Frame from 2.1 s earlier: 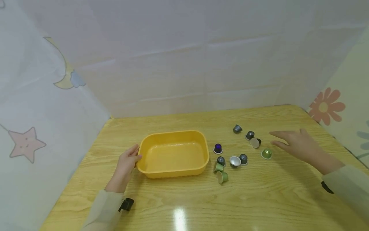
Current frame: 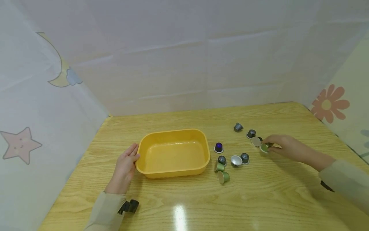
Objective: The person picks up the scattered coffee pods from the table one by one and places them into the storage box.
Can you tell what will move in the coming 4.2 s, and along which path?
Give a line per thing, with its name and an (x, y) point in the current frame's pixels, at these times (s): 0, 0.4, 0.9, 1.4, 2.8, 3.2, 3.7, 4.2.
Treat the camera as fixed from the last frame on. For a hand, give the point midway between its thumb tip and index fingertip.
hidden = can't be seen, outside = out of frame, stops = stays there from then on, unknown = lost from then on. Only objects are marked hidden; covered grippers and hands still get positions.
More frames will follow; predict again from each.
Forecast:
green coffee pod: (264, 148) (259, 145) (244, 138) (232, 135) (206, 133) (201, 134) (193, 135) (185, 141)
right hand: (270, 150) (265, 146) (250, 139) (238, 136) (211, 132) (206, 132) (198, 133) (190, 140)

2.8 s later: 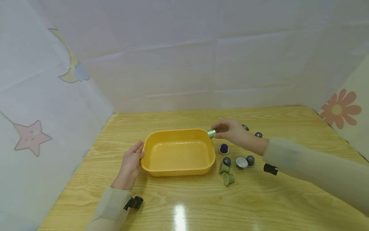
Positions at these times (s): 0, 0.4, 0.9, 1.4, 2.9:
green coffee pod: (212, 134) (206, 134) (199, 135) (190, 141) (181, 162)
right hand: (217, 133) (211, 133) (204, 134) (195, 140) (189, 154)

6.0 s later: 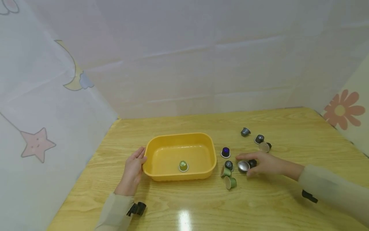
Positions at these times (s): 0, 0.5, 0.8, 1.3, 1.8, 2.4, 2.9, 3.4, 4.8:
gray coffee pod with silver lid: (243, 167) (242, 165) (242, 159) (238, 150) (232, 143) (216, 138) (206, 137) (196, 135) (173, 138)
right hand: (245, 167) (242, 166) (242, 159) (239, 150) (233, 144) (217, 137) (206, 136) (196, 135) (172, 139)

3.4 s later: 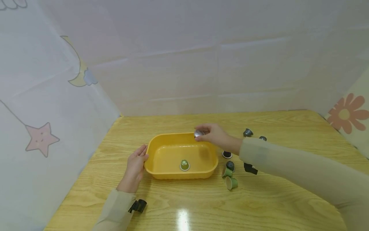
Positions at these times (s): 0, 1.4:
gray coffee pod with silver lid: (198, 135) (175, 137)
right hand: (198, 135) (174, 138)

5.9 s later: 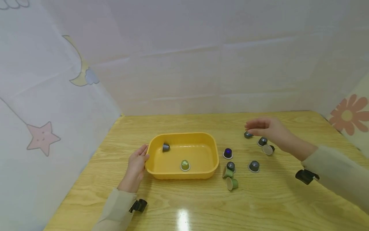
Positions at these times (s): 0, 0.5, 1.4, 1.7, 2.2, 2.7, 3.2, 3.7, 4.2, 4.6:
right hand: (252, 127) (263, 130) (273, 136) (276, 137) (277, 143) (275, 147) (271, 148) (270, 150) (271, 146) (273, 142)

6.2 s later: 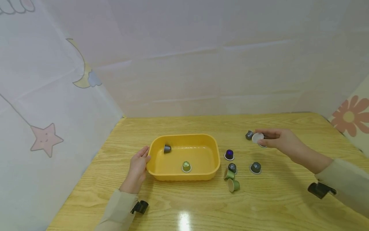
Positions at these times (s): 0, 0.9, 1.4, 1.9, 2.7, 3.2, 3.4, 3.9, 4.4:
black coffee pod with white lid: (258, 138) (247, 135) (241, 137) (236, 140) (221, 142) (216, 142) (213, 143) (207, 145) (203, 143)
right hand: (261, 136) (251, 134) (244, 136) (239, 139) (225, 141) (219, 141) (216, 142) (209, 144) (206, 144)

